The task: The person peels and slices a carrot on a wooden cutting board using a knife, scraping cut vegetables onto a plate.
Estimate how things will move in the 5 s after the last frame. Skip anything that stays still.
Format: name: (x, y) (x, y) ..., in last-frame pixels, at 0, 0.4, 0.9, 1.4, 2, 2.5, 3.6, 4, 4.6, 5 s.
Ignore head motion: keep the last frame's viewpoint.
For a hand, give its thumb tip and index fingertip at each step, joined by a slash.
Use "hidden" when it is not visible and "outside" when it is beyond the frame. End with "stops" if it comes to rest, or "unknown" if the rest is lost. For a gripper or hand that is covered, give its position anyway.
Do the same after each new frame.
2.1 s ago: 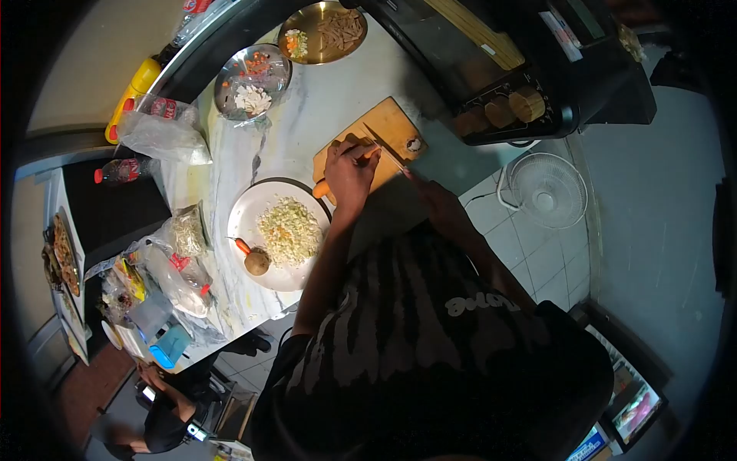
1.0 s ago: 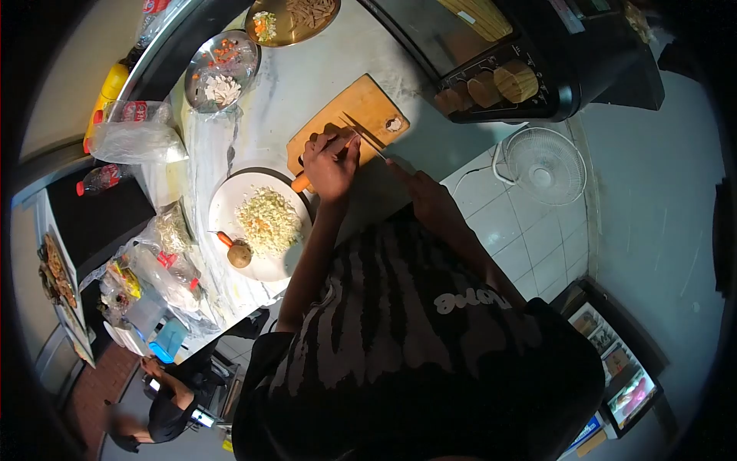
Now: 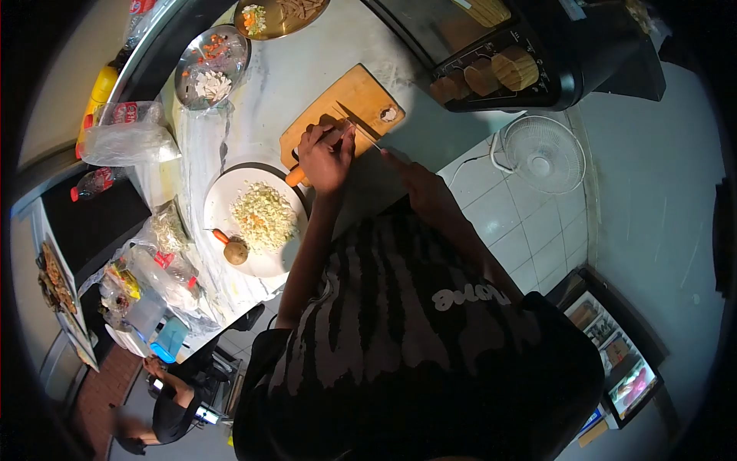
kitchen knife: (372, 141) (371, 137) (363, 132) (357, 118) (360, 129) (369, 125) (342, 119) (343, 116) (345, 116) (335, 111)
left hand: (352, 128)/(346, 120) (352, 128)/(347, 121) (345, 127)/(338, 121) (344, 127)/(329, 113) (319, 115)/(326, 96) (291, 130)/(285, 110) (315, 111)/(312, 109) stops
right hand: (409, 177)/(387, 151) (410, 172)/(388, 147) (400, 173)/(378, 141) (394, 151)/(370, 124) (376, 139)/(357, 118) (389, 143)/(372, 113) (382, 149)/(355, 121) (386, 147)/(361, 120) (389, 144)/(362, 119) (389, 135)/(353, 113)

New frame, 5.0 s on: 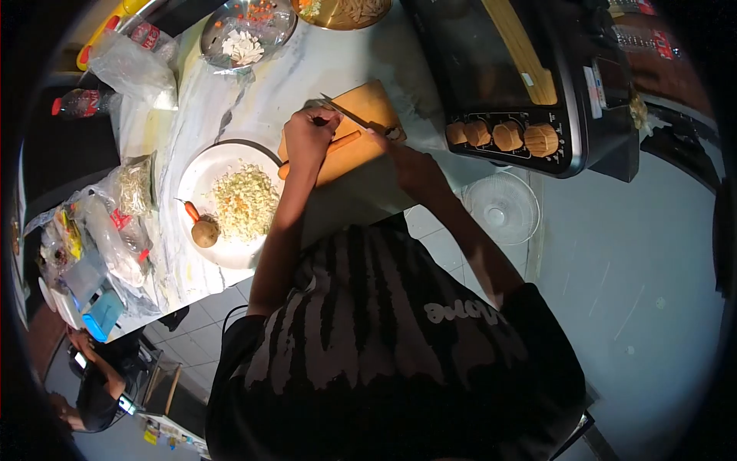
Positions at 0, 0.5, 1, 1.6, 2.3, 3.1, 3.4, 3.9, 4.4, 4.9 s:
kitchen knife: (357, 120) (384, 138) (403, 117) (435, 151) (443, 173) (406, 162) (404, 167) (397, 171) stops
long peeled carrot: (329, 146) (329, 146) (316, 167) (329, 173) stops
small carrot piece: (330, 121) (331, 122) hidden hidden hidden (362, 148) stops
left hand: (339, 113)/(334, 111) (342, 127)/(329, 112) (318, 147)/(301, 135) (343, 122)/(343, 101) (341, 122)/(343, 112) (365, 146)/(362, 138) (368, 145)/(364, 138) (365, 145)/(364, 140) stops
right hand: (397, 158)/(375, 128) (395, 161)/(392, 138) (391, 145)/(391, 139) (427, 176)/(425, 171) (441, 201)/(438, 199) (426, 193)/(419, 168) (426, 191)/(413, 168) (419, 199)/(407, 175) (414, 197)/(403, 173) (414, 195)/(404, 172)

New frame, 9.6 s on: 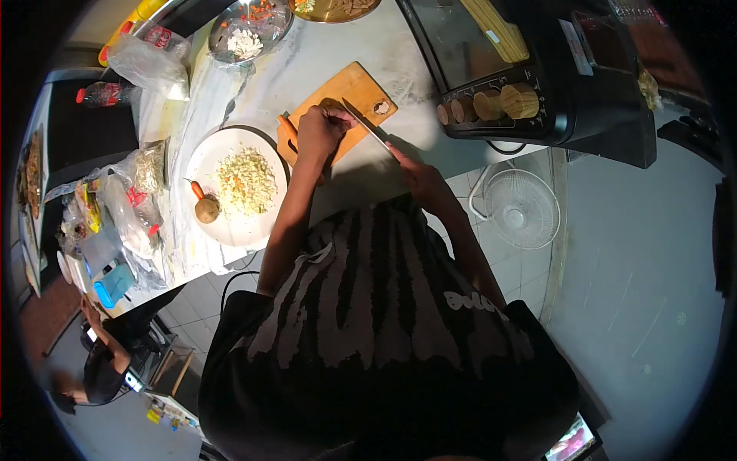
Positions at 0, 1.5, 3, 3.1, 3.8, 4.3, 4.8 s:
kitchen knife: (375, 136) (388, 139) (296, 172) (302, 172) (404, 127) (393, 135) (314, 165)
left hand: (351, 119)/(349, 114) (355, 121)/(351, 115) (296, 190)/(280, 171) (289, 190)/(272, 173) (372, 119)/(366, 105) (368, 115)/(367, 109) (266, 154)/(259, 154)
right hand: (406, 168)/(390, 140) (411, 155)/(401, 137) (343, 168)/(305, 169) (344, 169)/(306, 171) (424, 147)/(414, 124) (413, 160)/(405, 136) (350, 175)/(328, 155)

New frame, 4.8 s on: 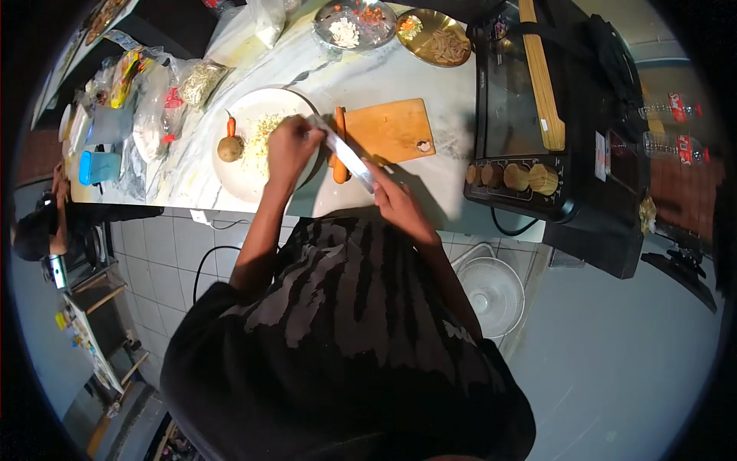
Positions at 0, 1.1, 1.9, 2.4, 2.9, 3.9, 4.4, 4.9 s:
kitchen knife: (351, 161) (412, 156) (406, 141) (404, 137) (403, 136) (405, 135) (400, 134) (410, 141)
left hand: (317, 129)/(310, 126) (391, 121)/(387, 117) (386, 122)/(385, 119) (388, 124)/(383, 121) (391, 119)/(377, 122) (390, 118)/(374, 121) (391, 118)/(376, 120) (390, 119)/(380, 113)
right hand: (377, 185)/(367, 159) (416, 185)/(422, 162) (416, 181)/(414, 154) (413, 178)/(416, 146) (412, 175)/(413, 146) (415, 168)/(412, 145) (412, 179)/(411, 147) (423, 169)/(422, 144)

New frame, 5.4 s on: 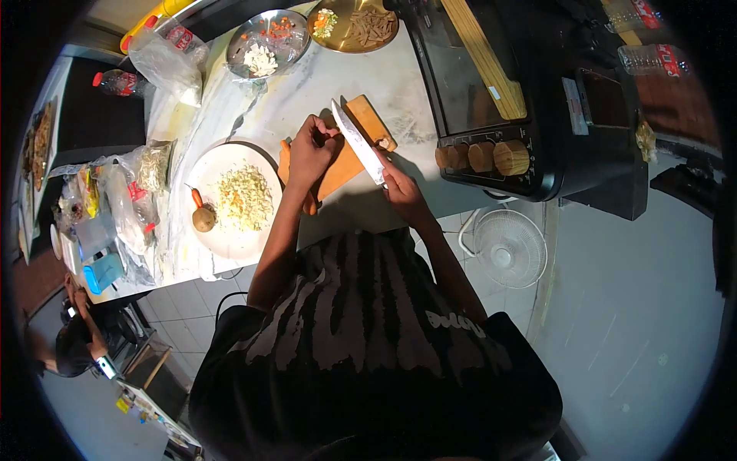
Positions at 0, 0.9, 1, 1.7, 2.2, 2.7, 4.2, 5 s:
kitchen knife: (363, 150) (365, 148) (365, 148) (358, 159) (272, 206) (284, 207) (352, 148) (360, 146)
long peeled carrot: (291, 167) (291, 167) (291, 167) (291, 167) (291, 167) (291, 167) (307, 197) (310, 178)
left hand: (333, 138)/(325, 132) (330, 137)/(319, 130) (331, 141)/(320, 131) (332, 137)/(330, 128) (233, 200)/(227, 193) (245, 210)/(217, 207) (327, 159)/(319, 151) (336, 142)/(329, 136)
right hand: (386, 169)/(377, 147) (382, 163)/(373, 140) (381, 164)/(374, 144) (377, 179)/(370, 154) (299, 212)/(279, 192) (307, 213)/(285, 192) (374, 168)/(361, 148) (393, 165)/(373, 150)

